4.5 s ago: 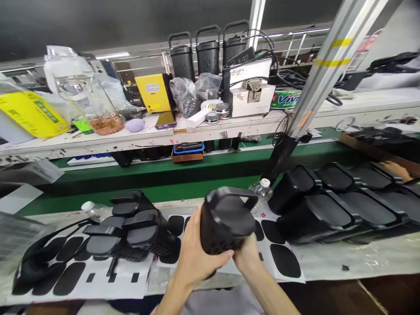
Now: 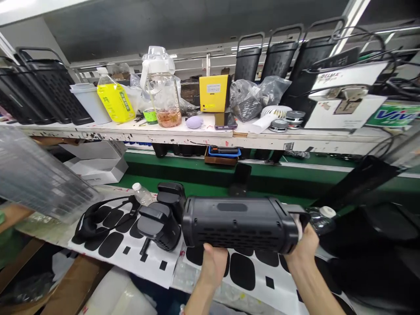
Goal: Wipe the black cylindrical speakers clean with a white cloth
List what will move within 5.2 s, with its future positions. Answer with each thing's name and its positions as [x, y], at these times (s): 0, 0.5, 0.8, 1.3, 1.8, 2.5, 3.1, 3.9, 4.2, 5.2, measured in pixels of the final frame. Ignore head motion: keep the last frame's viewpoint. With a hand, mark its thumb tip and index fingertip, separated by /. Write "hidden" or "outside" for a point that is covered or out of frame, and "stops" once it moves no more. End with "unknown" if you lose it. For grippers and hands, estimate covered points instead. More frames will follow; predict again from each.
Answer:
black cylindrical speaker with handle: [241, 225] [231, 228] [225, 230] [216, 233] [211, 227] [213, 226] [215, 230] [231, 237] [234, 241] [240, 247]
white cloth: [297, 227] [289, 229] [286, 230] [281, 232] stops
black adhesive pad: [242, 271] [242, 271] [242, 271] [242, 271] [242, 271] [242, 271] [240, 272] [284, 256] [266, 245] [241, 237]

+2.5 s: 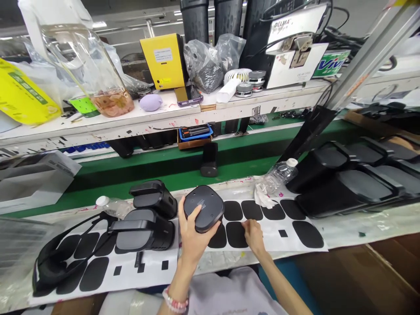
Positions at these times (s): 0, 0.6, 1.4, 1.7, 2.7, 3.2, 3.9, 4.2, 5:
black cylindrical speaker with handle: [204, 210] [208, 213] [224, 211] [224, 212] [227, 215] stops
black adhesive pad: [236, 234] [236, 237] [272, 214] [256, 210] [232, 212] [232, 212] [232, 212] stops
left hand: [213, 219]/[201, 206] [217, 222]/[205, 210] [233, 228]/[212, 202] [239, 237]/[217, 201] [239, 240]/[208, 195] [239, 240]/[208, 195] [240, 240]/[208, 195] [240, 242]/[208, 195] [241, 242]/[212, 197]
right hand: [245, 223]/[244, 227] [243, 234]/[236, 233] [288, 209]/[293, 212] [261, 198]/[268, 201] [238, 202]/[247, 202] [238, 201]/[246, 202] [237, 201]/[246, 203] [237, 202]/[246, 204] [234, 203]/[245, 209]

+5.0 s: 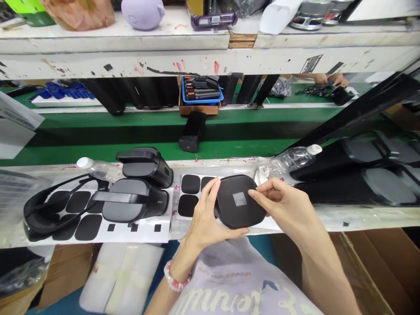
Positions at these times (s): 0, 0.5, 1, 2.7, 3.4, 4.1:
black cylindrical speaker with handle: [236, 203] [233, 202] [226, 185] [240, 197] [244, 195] [239, 199]
white cloth: [262, 174] [262, 174] [262, 174] [270, 176] [231, 188] [252, 183]
black adhesive pad: [240, 201] [234, 200] [225, 181] hidden hidden hidden
left hand: [245, 229]/[220, 179] [241, 222]/[225, 178] [233, 203]/[206, 176] [214, 190]/[204, 183] [215, 187]/[206, 180] [230, 197]/[209, 183]
right hand: [247, 189]/[258, 197] [243, 191]/[240, 170] [256, 183]/[246, 180] [272, 172]/[264, 171] [228, 205]/[222, 184] [253, 180]/[246, 180]

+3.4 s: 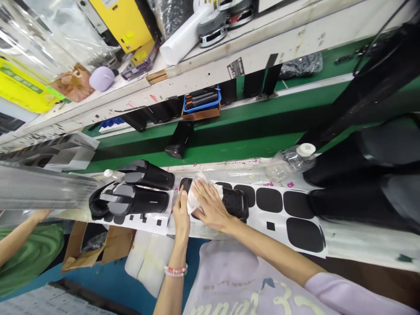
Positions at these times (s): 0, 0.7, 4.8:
black cylindrical speaker with handle: [218, 201] [216, 204] [228, 201]
white cloth: [200, 194] [243, 188] [293, 146]
clear plastic bottle with white cap: [291, 163] [291, 163] [277, 163]
left hand: [183, 193]/[184, 186] [188, 202]/[181, 188] [199, 196]/[199, 188]
right hand: [195, 210]/[189, 190] [242, 185]/[238, 185] [299, 148]/[296, 138]

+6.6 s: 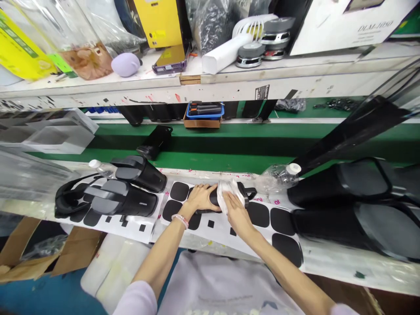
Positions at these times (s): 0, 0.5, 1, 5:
black cylindrical speaker with handle: [220, 197] [221, 200] [221, 198] [216, 207]
white cloth: [229, 194] [229, 196] [231, 194] [191, 212]
left hand: [221, 209]/[216, 185] [220, 211]/[216, 189] [220, 211]/[218, 184] [182, 209]/[185, 202]
right hand: [230, 204]/[219, 187] [225, 205]/[214, 190] [229, 204]/[220, 193] [198, 223]/[177, 209]

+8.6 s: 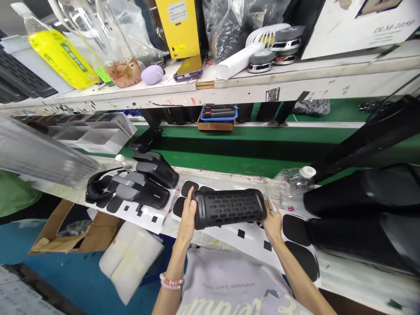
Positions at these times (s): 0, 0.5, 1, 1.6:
white cloth: [271, 203] [207, 206] [208, 198] [259, 210]
right hand: [265, 201]/[262, 201] [222, 226]/[207, 208] [219, 218]/[208, 200] [268, 210]/[266, 205]

